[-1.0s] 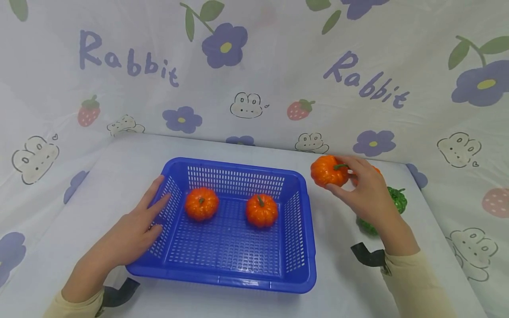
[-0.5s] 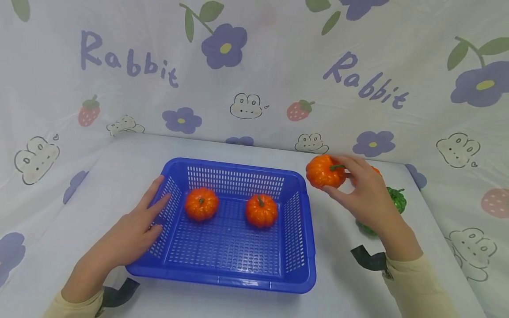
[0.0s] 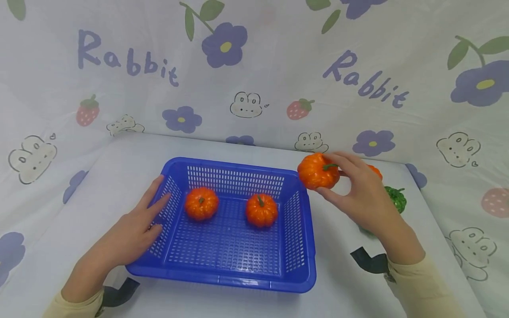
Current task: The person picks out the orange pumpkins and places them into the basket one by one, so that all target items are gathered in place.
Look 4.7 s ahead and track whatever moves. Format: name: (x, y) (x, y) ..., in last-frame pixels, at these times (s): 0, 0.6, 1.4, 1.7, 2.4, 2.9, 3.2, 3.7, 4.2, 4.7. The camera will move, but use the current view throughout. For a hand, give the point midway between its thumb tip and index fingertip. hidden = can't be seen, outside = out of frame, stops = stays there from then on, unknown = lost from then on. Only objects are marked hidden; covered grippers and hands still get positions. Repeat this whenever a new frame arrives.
orange toy pumpkin: (318, 171) (307, 171) (294, 171) (286, 173) (268, 175) (256, 178) (249, 179) (240, 182) (231, 187) (223, 194)
right hand: (319, 173) (310, 172) (297, 171) (290, 172) (273, 175) (262, 178) (256, 179) (247, 182) (237, 187) (230, 192)

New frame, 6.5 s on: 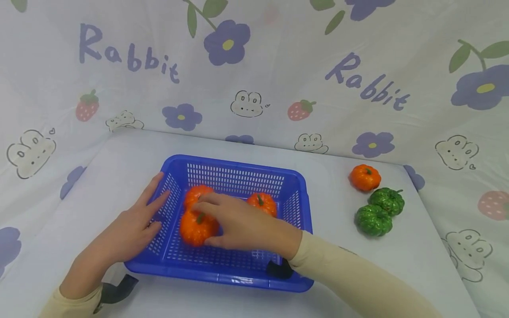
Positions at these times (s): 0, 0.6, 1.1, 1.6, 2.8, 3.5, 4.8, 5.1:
orange toy pumpkin: (200, 227) (196, 236) (191, 238) stops
right hand: (206, 221) (204, 229) (201, 232) (198, 233) (199, 229) (214, 209) (238, 189) (241, 187)

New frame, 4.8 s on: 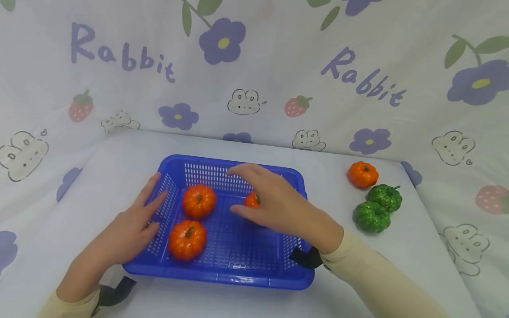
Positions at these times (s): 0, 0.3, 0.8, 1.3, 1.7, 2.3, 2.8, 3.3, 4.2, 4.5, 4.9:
right hand: (236, 188) (239, 186) (247, 184) (258, 179) (263, 176) (276, 172) (288, 167) (296, 163) (317, 160) (323, 159) (334, 157)

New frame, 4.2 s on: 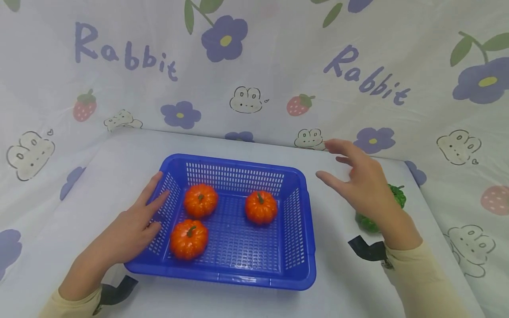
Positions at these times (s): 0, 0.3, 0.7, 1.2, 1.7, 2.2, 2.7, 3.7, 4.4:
right hand: (319, 160) (326, 158) (337, 156) (358, 149) (364, 149) (369, 148) (373, 148) (376, 152) (371, 157)

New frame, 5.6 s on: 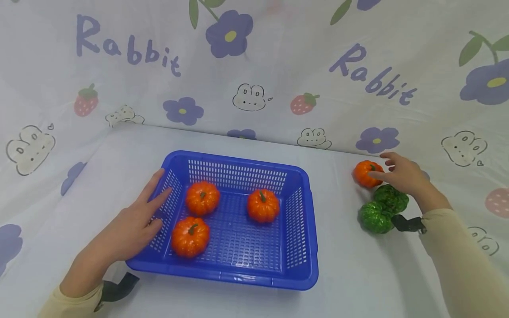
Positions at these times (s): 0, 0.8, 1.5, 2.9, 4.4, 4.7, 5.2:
orange toy pumpkin: (368, 174) (368, 174) (368, 174) (369, 173) (363, 162) stops
right hand: (369, 165) (368, 164) (367, 168) (367, 171) (360, 161) stops

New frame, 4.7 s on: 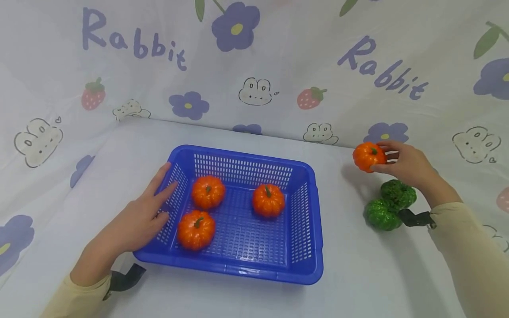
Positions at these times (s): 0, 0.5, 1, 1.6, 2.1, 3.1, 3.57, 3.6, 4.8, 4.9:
orange toy pumpkin: (369, 157) (367, 157) (362, 156) (360, 158) (356, 160) (351, 160) (350, 160) (349, 160) (338, 165) (336, 166)
right hand: (366, 157) (366, 157) (361, 156) (358, 157) (356, 159) (351, 160) (350, 160) (350, 160) (341, 164) (338, 165)

